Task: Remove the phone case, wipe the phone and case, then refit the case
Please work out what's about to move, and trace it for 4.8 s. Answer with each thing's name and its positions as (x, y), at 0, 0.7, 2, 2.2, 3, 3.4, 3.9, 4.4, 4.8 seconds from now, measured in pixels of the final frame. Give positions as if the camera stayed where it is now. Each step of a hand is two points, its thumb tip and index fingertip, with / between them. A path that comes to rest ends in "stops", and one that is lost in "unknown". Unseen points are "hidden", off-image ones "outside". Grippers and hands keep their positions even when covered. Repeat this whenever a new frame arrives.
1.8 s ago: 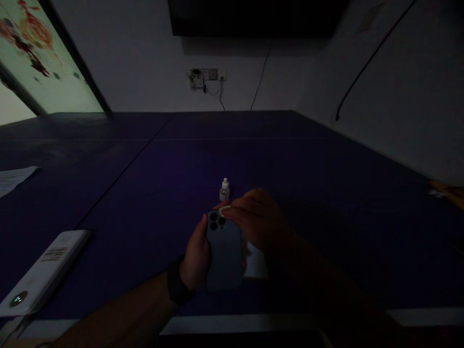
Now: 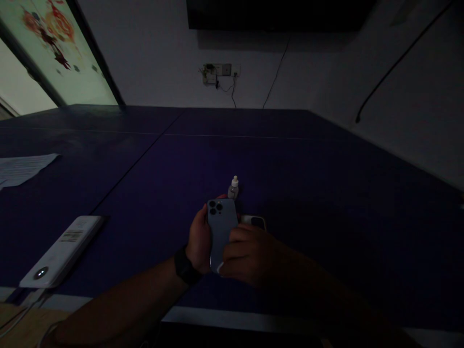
white wipe: (220, 268) (228, 254) (235, 248) (242, 228) (259, 196) (258, 200) (251, 195) (249, 198) (254, 196)
right hand: (223, 267)/(229, 271) (231, 258)/(230, 259) (228, 250)/(221, 246) (239, 234)/(228, 222) (264, 188)/(262, 190) (258, 195)/(258, 195) (253, 193)/(251, 190) (247, 195)/(245, 191) (243, 219)/(241, 216)

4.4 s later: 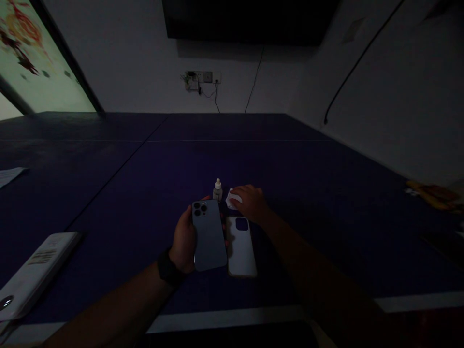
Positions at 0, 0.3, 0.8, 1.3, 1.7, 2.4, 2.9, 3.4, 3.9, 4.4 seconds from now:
blue smartphone: (209, 235) (214, 238) (246, 238) (259, 239) (260, 237) (252, 239) (247, 236) (226, 229) (223, 229) (231, 230)
pale phone case: (241, 246) (241, 246) (241, 246) (235, 248) (225, 244) (221, 231) (219, 231) (222, 230) (221, 231) (230, 232)
left hand: (195, 205)/(210, 199) (197, 207)/(213, 201) (215, 216)/(220, 202) (228, 231)/(223, 231) (223, 223)/(220, 217) (215, 214)/(219, 210) (214, 214)/(219, 211) (219, 217)/(222, 209) (219, 217)/(221, 208) (231, 229)/(228, 211)
right hand: (232, 197)/(230, 193) (226, 220)/(225, 217) (251, 242)/(236, 232) (266, 245)/(256, 239) (262, 235)/(241, 226) (262, 225)/(235, 233) (246, 227)/(244, 218) (233, 223)/(229, 209) (230, 214)/(230, 200) (239, 199)/(233, 209)

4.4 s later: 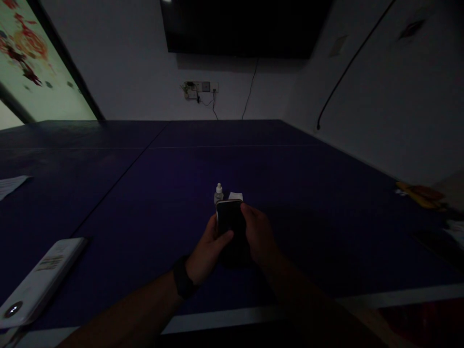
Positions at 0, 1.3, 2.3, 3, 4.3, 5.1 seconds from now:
blue smartphone: (233, 232) (235, 216) (227, 221) (224, 224) (229, 227) (233, 212)
pale phone case: (233, 232) (236, 215) (227, 218) (225, 220) (229, 225) (233, 208)
right hand: (240, 202)/(234, 212) (260, 205)/(254, 207) (235, 231)/(231, 219) (239, 221)/(229, 217) (224, 230)/(226, 219) (266, 200)/(264, 199)

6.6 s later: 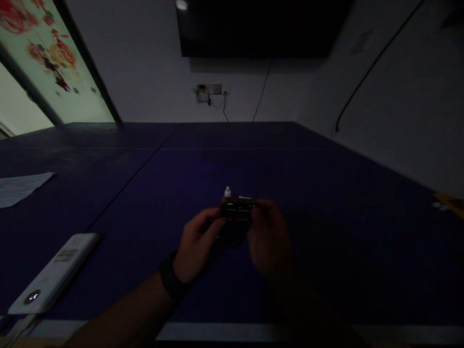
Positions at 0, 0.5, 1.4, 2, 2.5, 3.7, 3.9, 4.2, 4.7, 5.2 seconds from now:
blue smartphone: (235, 221) (235, 225) (232, 231) (231, 231) (231, 251) stops
pale phone case: (235, 221) (235, 225) (232, 231) (231, 231) (231, 251) stops
left hand: (224, 220)/(224, 207) (221, 227)/(231, 222) (216, 211)/(226, 210) (219, 213)/(225, 211) (224, 231)/(221, 240) (206, 255)/(210, 241) (195, 243)/(200, 228) (194, 206)/(196, 195) stops
right hand: (252, 210)/(251, 206) (233, 224)/(227, 221) (239, 210)/(230, 221) (240, 212)/(234, 217) (237, 231)/(237, 239) (261, 230)/(258, 225) (267, 223)/(268, 209) (261, 208)/(258, 197) (262, 207)/(260, 196) (262, 204)/(259, 196)

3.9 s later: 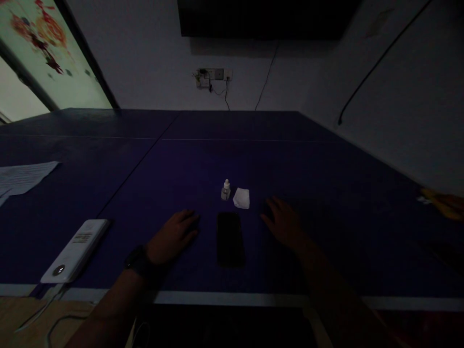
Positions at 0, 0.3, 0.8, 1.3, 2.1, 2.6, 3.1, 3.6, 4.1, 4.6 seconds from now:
blue smartphone: (231, 239) (231, 239) (231, 239) (231, 239) (231, 239) (231, 239) (231, 239) (230, 239) (224, 216) (225, 204)
pale phone case: (231, 239) (231, 239) (231, 239) (231, 239) (231, 239) (231, 239) (231, 239) (230, 239) (224, 216) (225, 204)
left hand: (197, 229)/(200, 216) (195, 196)/(197, 185) (194, 197)/(195, 188) (194, 197)/(195, 188) (224, 194)/(225, 189) (220, 210)/(218, 205) (217, 224)/(220, 215) (222, 239)/(222, 227) (224, 224)/(215, 205) (209, 192)/(220, 190)
right hand: (262, 212)/(264, 200) (257, 199)/(255, 188) (259, 197)/(257, 188) (259, 195)/(256, 187) (241, 202)/(236, 193) (225, 237)/(230, 214) (225, 237)/(230, 218) (235, 228)/(234, 228) (228, 227)/(232, 208) (239, 198)/(232, 191)

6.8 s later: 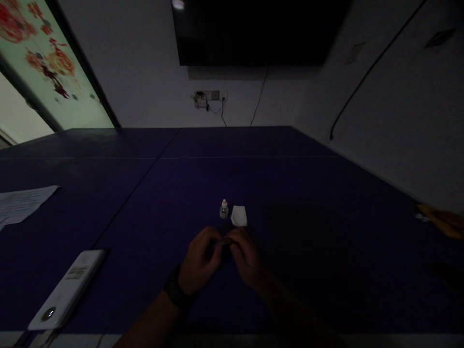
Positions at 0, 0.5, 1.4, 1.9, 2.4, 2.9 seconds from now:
blue smartphone: (225, 244) (226, 254) (228, 259) (230, 259) (229, 254) (228, 247)
pale phone case: (225, 244) (226, 254) (228, 259) (230, 259) (229, 254) (228, 247)
left hand: (222, 246)/(224, 245) (223, 254)/(224, 258) (225, 262)/(226, 267) (227, 264)/(231, 265) (226, 252)/(221, 265) (223, 236)/(219, 248)
right hand: (230, 246)/(222, 243) (229, 253)/(222, 256) (232, 260)/(228, 268) (239, 262)/(229, 261) (239, 257)/(233, 259) (229, 259)/(231, 243)

